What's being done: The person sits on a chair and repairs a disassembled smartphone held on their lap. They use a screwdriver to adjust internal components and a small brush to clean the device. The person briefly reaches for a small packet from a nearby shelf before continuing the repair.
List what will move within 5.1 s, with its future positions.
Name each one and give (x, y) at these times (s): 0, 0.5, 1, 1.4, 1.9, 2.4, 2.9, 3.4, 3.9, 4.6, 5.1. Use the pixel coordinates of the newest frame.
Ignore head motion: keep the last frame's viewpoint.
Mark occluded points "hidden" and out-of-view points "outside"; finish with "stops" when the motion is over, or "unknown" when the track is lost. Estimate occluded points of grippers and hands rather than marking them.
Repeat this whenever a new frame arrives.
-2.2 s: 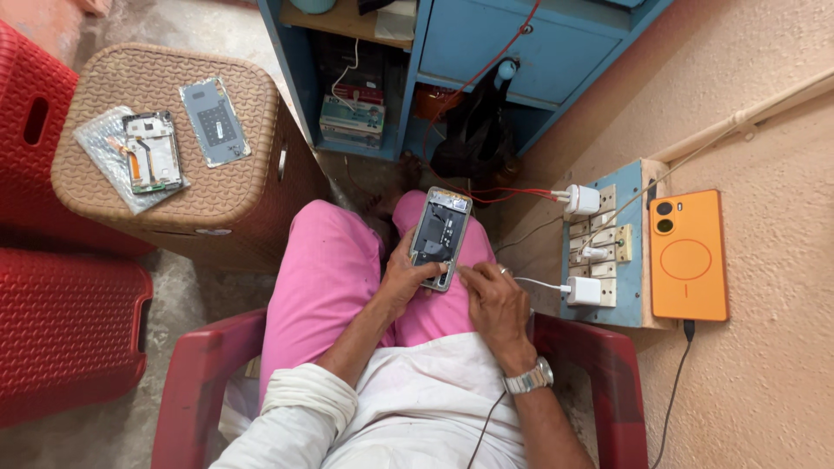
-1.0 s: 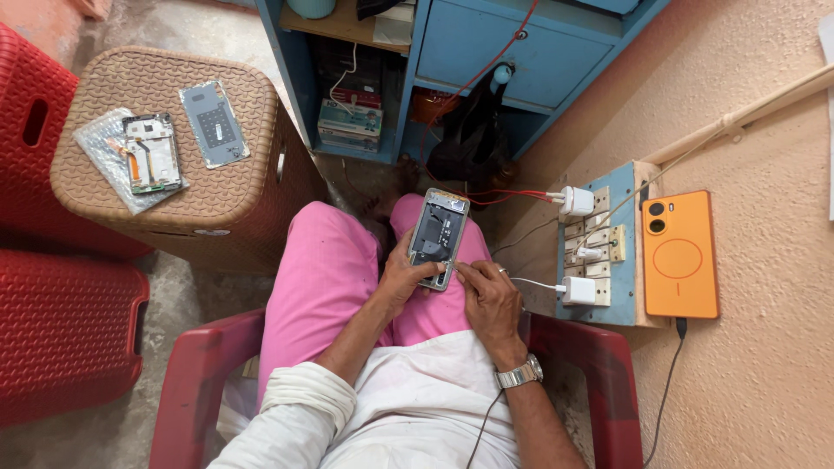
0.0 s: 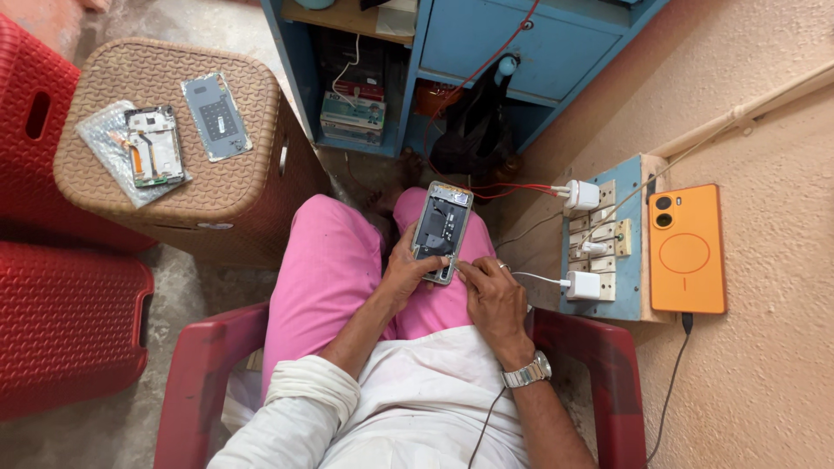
small thin screwdriver: (467, 271) (464, 283) (464, 281) (463, 287) (464, 283) (465, 283) (462, 288) (463, 289) (461, 289) (465, 282) (464, 281)

